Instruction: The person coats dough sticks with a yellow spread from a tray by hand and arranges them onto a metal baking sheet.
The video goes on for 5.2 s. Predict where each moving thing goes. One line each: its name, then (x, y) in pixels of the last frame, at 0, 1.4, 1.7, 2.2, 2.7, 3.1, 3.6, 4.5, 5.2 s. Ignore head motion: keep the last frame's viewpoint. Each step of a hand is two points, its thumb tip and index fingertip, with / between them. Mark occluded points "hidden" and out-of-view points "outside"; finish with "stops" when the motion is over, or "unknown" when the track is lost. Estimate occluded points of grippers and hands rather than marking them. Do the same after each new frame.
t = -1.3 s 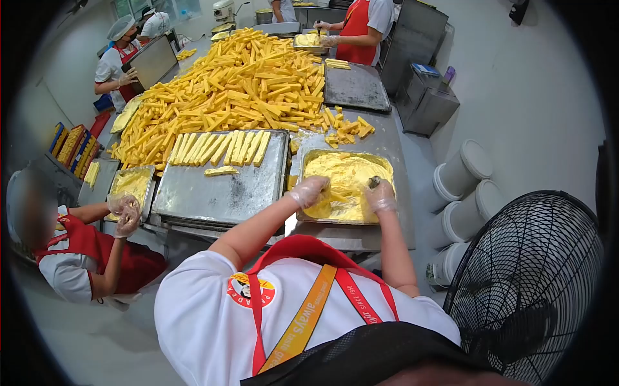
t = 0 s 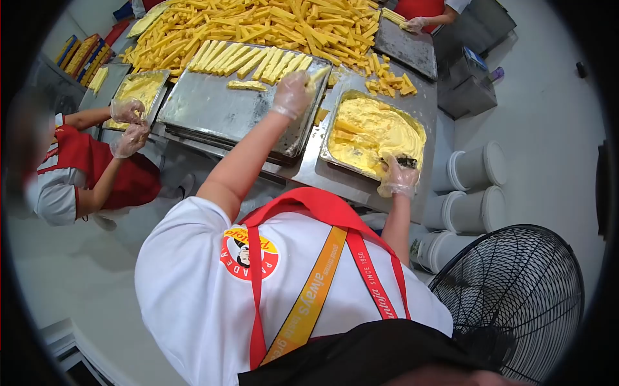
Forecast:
black-handled spatula: (404, 162) (397, 149) (414, 151) (398, 153) (407, 154) (403, 153) (407, 146) stops
coated dough stick: hidden (353, 130) (360, 143) (358, 143) (355, 124) (320, 71) (317, 75) stops
left hand: (312, 87)/(307, 85) (348, 128)/(345, 116) (347, 141)/(351, 129) (350, 136)/(347, 130) (346, 123)/(344, 120) (314, 87)/(307, 84) (340, 134)/(340, 129) (349, 134)/(351, 127) (347, 127)/(339, 123)
right hand: (388, 157)/(395, 158) (383, 149)/(389, 148) (400, 145)/(396, 145) (382, 153)/(389, 153) (389, 149)/(397, 155) (387, 149)/(395, 151) (395, 142)/(399, 142) (396, 141)/(400, 139) (398, 140)/(401, 145)

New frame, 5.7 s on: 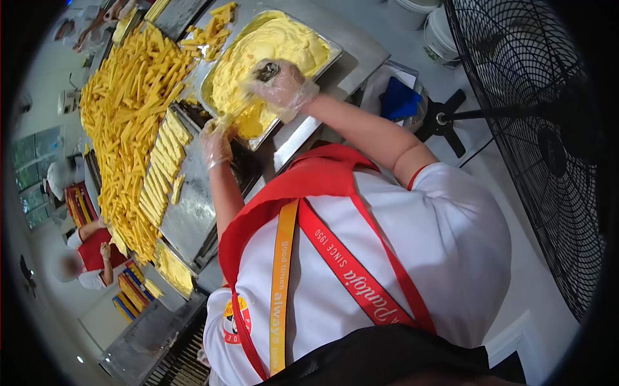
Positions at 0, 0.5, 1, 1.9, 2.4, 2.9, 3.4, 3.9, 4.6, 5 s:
black-handled spatula: (266, 72) (235, 111) (255, 92) (255, 88) (252, 100) (254, 94) (247, 144) stops
coated dough stick: (233, 115) (203, 111) (188, 144) (178, 253) stops
handful of broken dough pieces: hidden hidden hidden hidden hidden hidden (159, 76) (177, 58) (195, 38) (199, 35)
left hand: (227, 116)/(226, 117) (193, 125)/(190, 129) (183, 166)/(181, 164) (188, 261)/(185, 264) (190, 258)/(183, 269) (192, 253)/(191, 261) (175, 224)/(165, 235) (178, 208)/(174, 211) stops
right hand: (248, 86)/(254, 77) (254, 122)/(249, 116) (244, 102)/(248, 92) (245, 102)/(245, 91) (239, 112)/(243, 103) (243, 107)/(246, 99) (252, 144)/(244, 140) (194, 66)/(187, 64) (204, 32)/(204, 33) (197, 40)/(197, 41)

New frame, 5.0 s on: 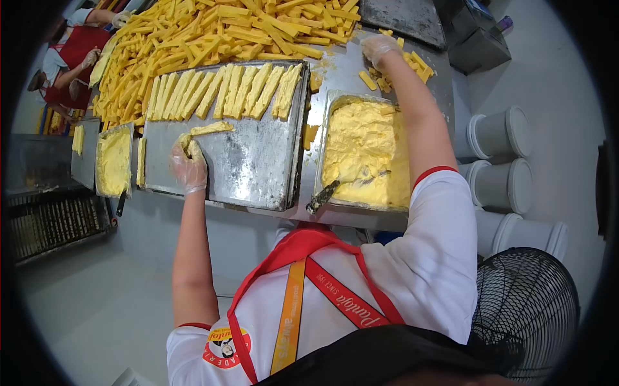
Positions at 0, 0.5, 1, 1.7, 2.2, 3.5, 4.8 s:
handful of broken dough pieces: (385, 53) (395, 62) hidden hidden hidden hidden hidden
small dough scrap: (315, 82) (316, 73) (366, 60) hidden hidden hidden hidden
flat dough scrap: (309, 136) (309, 136) (309, 136) (314, 121) (320, 58) hidden hidden
right hand: (376, 51)/(374, 49) (315, 77)/(313, 71) (363, 67)/(363, 58) (319, 123)/(321, 117) (320, 60)/(317, 53) (378, 31)/(384, 31) (356, 123)/(352, 95)

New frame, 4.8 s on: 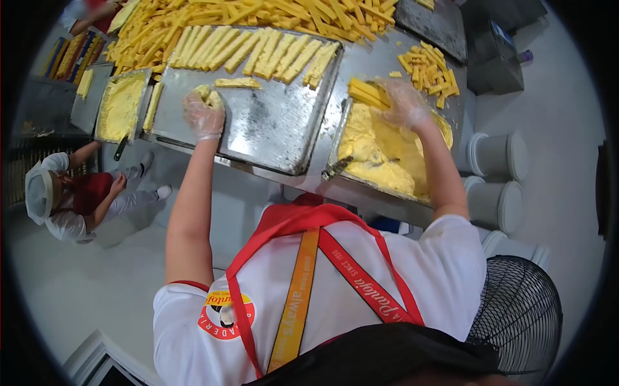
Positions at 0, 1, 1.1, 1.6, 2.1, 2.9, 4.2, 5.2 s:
bunch of plain dough sticks: hidden (297, 1) outside outside (301, 3) (371, 77) hidden hidden
bunch of plain dough sticks: hidden hidden hidden hidden hidden hidden (324, 11) outside
left hand: (212, 93)/(204, 91) (180, 46)/(174, 27) (186, 36)/(183, 17) (240, 14)/(241, 9) outside (275, 16)/(295, 4) (189, 80)/(187, 76) (189, 79)/(186, 77)
right hand: (380, 106)/(380, 81) (298, 11)/(299, 8) (290, 7)/(291, 5) outside (309, 11)/(319, 4) (371, 86)/(378, 54) (306, 12)/outside outside

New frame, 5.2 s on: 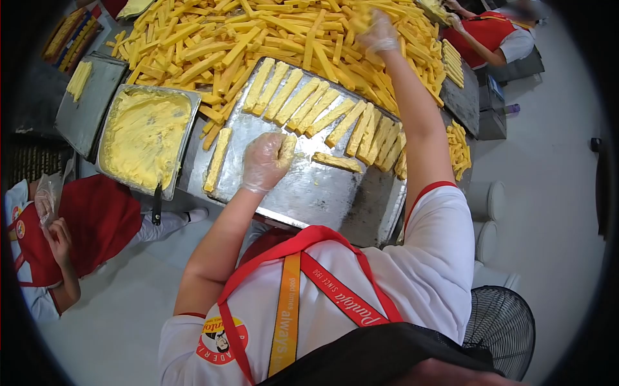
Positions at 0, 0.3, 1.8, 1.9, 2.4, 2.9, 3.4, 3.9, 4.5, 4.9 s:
bunch of plain dough sticks: (363, 23) (376, 55) (423, 181) (421, 179) (421, 180) (421, 180) (421, 180) hidden hidden hidden
bunch of plain dough sticks: hidden hidden hidden hidden hidden (393, 86) (454, 100) (439, 178) (438, 190) (437, 210)
left hand: (290, 146)/(286, 142) (289, 147)/(287, 142) (302, 150)/(299, 147) (301, 149)/(298, 146) (299, 147)/(295, 145) (295, 148)/(293, 145) (297, 146)/(292, 144) (300, 146)/(294, 144) (301, 149)/(290, 146) (299, 145)/(287, 141)
right hand: (360, 29)/(370, 11) (380, 73)/(383, 49) (426, 204)/(445, 175) (426, 202)/(443, 171) (425, 112)/(429, 109) (399, 97)/(403, 87) (452, 118)/(460, 100) (444, 199)/(456, 179) (438, 209)/(460, 191) (401, 254)/(406, 242)

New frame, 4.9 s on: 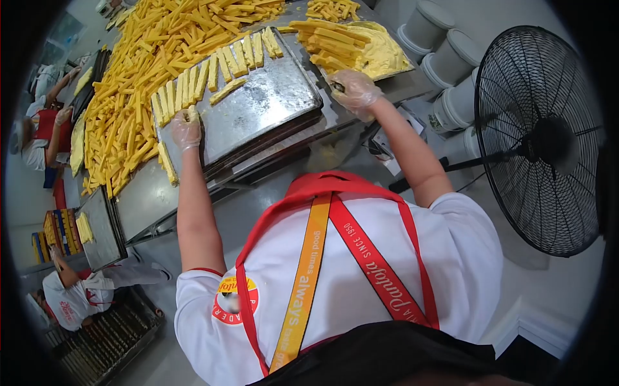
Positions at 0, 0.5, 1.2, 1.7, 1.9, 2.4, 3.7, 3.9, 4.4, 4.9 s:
black-handled spatula: (338, 87) (335, 88) (388, 46) (385, 42) (380, 50) (396, 41) (390, 43) (389, 46) (386, 46) (392, 44)
coated dough stick: hidden hidden (370, 48) (380, 59) (378, 59) (368, 57) (376, 58) (372, 59) (178, 140) (195, 121)
left hand: (193, 108)/(189, 114) (315, 66)/(314, 51) (342, 66)/(344, 56) (363, 66)/(360, 70) (363, 66)/(359, 68) (349, 72)/(344, 58) (354, 72)/(357, 64) (355, 75)/(356, 72) (181, 161)/(176, 168) (249, 74)/(230, 69)
right hand: (337, 90)/(332, 80) (339, 89)/(338, 85) (384, 49)/(382, 50) (380, 43)/(380, 38) (379, 51)/(376, 48) (390, 43)/(389, 39) (383, 42)/(388, 43) (382, 51)/(386, 49) (376, 50)/(381, 45) (381, 48)/(383, 46)

